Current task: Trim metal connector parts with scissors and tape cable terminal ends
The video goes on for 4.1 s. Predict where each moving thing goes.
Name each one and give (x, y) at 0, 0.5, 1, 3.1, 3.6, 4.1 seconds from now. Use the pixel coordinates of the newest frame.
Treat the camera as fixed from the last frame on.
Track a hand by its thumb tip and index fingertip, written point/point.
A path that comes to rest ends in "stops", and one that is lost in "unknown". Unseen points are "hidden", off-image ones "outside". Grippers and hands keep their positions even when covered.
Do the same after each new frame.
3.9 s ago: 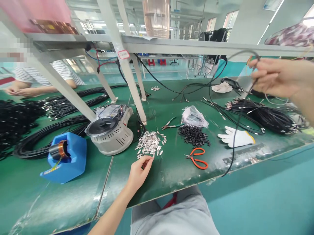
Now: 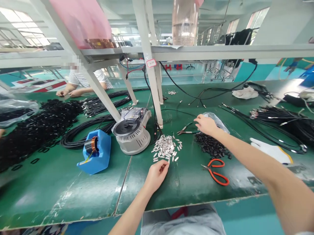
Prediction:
white glove with yellow cuff: (273, 152) (263, 140) (253, 129) (193, 183) (191, 179) (196, 179)
left hand: (168, 165)/(169, 168) (171, 164)/(170, 164) (168, 166)/(169, 166) (201, 221)/(206, 219) (204, 212)/(208, 213) (168, 179)/(165, 175)

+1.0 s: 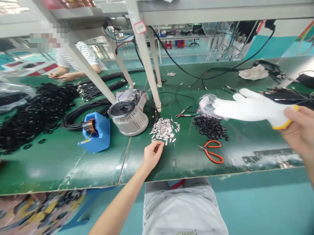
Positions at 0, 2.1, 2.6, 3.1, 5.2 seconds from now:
white glove with yellow cuff: (255, 108) (187, 161) (186, 157) (189, 157) (187, 155)
left hand: (163, 146)/(164, 146) (190, 191)/(195, 190) (193, 184)/(197, 185) (161, 157)/(158, 153) (157, 152)/(156, 155)
right hand: (281, 112)/(281, 107) (192, 147)/(183, 157) unknown

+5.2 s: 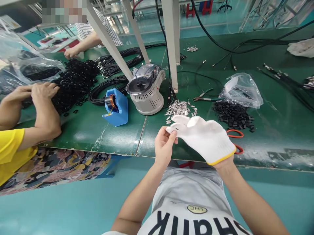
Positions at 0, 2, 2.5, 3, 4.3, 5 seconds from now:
white glove with yellow cuff: (206, 140) (209, 138) (207, 136) (202, 134) hidden hidden
clear plastic bag of parts: (241, 91) (241, 91) (241, 91) (241, 91) (241, 91) (237, 86)
left hand: (176, 131)/(174, 134) (212, 161)/(215, 159) (212, 164)/(216, 164) (216, 166)/(218, 167) (217, 148)/(216, 148) (214, 138)/(216, 140)

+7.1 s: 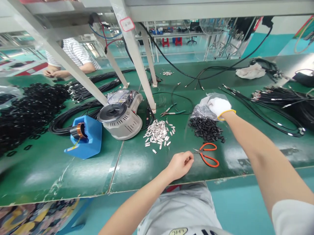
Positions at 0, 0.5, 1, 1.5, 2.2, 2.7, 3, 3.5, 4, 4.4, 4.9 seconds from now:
orange-handled scissors: (207, 154) (207, 154) (207, 154) (203, 157) (188, 168) (200, 159) (204, 145) (172, 110) (161, 110) stops
green-handled cutting pliers: (168, 112) (168, 112) (168, 112) (168, 112) (168, 112) (168, 112) (168, 112) (168, 112) (168, 112) (170, 111) (173, 100)
small black connector plug: hidden (185, 149) hidden hidden (173, 159) stops
left hand: (193, 162)/(194, 163) (184, 154)/(183, 149) (171, 158)/(172, 160) (173, 165)/(175, 164) (176, 172)/(176, 180) (167, 168)/(167, 174) (174, 179)/(173, 189) (153, 173)/(154, 180) (154, 171)/(153, 176) (152, 173)/(154, 170) (148, 176)/(148, 171)
right hand: (209, 106)/(210, 104) (188, 150)/(186, 147) (209, 160)/(204, 150) (208, 162)/(202, 158) (192, 174)/(189, 168) (205, 163)/(202, 160) (204, 150)/(206, 149) (174, 113)/(176, 110) (170, 108)/(168, 106) (176, 110)/(175, 110) (176, 111)/(171, 108)

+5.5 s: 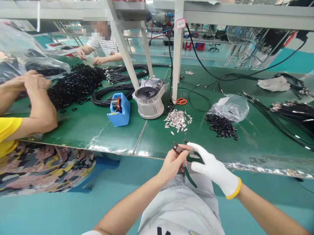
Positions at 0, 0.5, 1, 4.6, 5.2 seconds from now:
green-handled cutting pliers: (184, 157) (195, 147) (218, 127) hidden (215, 127)
left hand: (189, 151)/(190, 150) (203, 137)/(200, 138) (191, 134)/(194, 127) (173, 111)/(172, 113) outside
right hand: (192, 165)/(189, 145) (194, 161)/(202, 133) (210, 134)/(211, 125) unknown

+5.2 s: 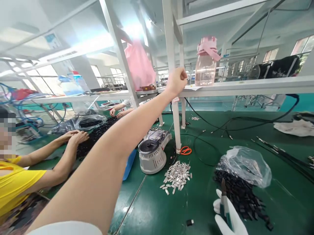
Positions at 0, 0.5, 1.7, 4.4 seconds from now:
left hand: (182, 83)/(186, 81) (187, 78)/(191, 77) (174, 155)/(175, 157) (193, 101)/(198, 100)

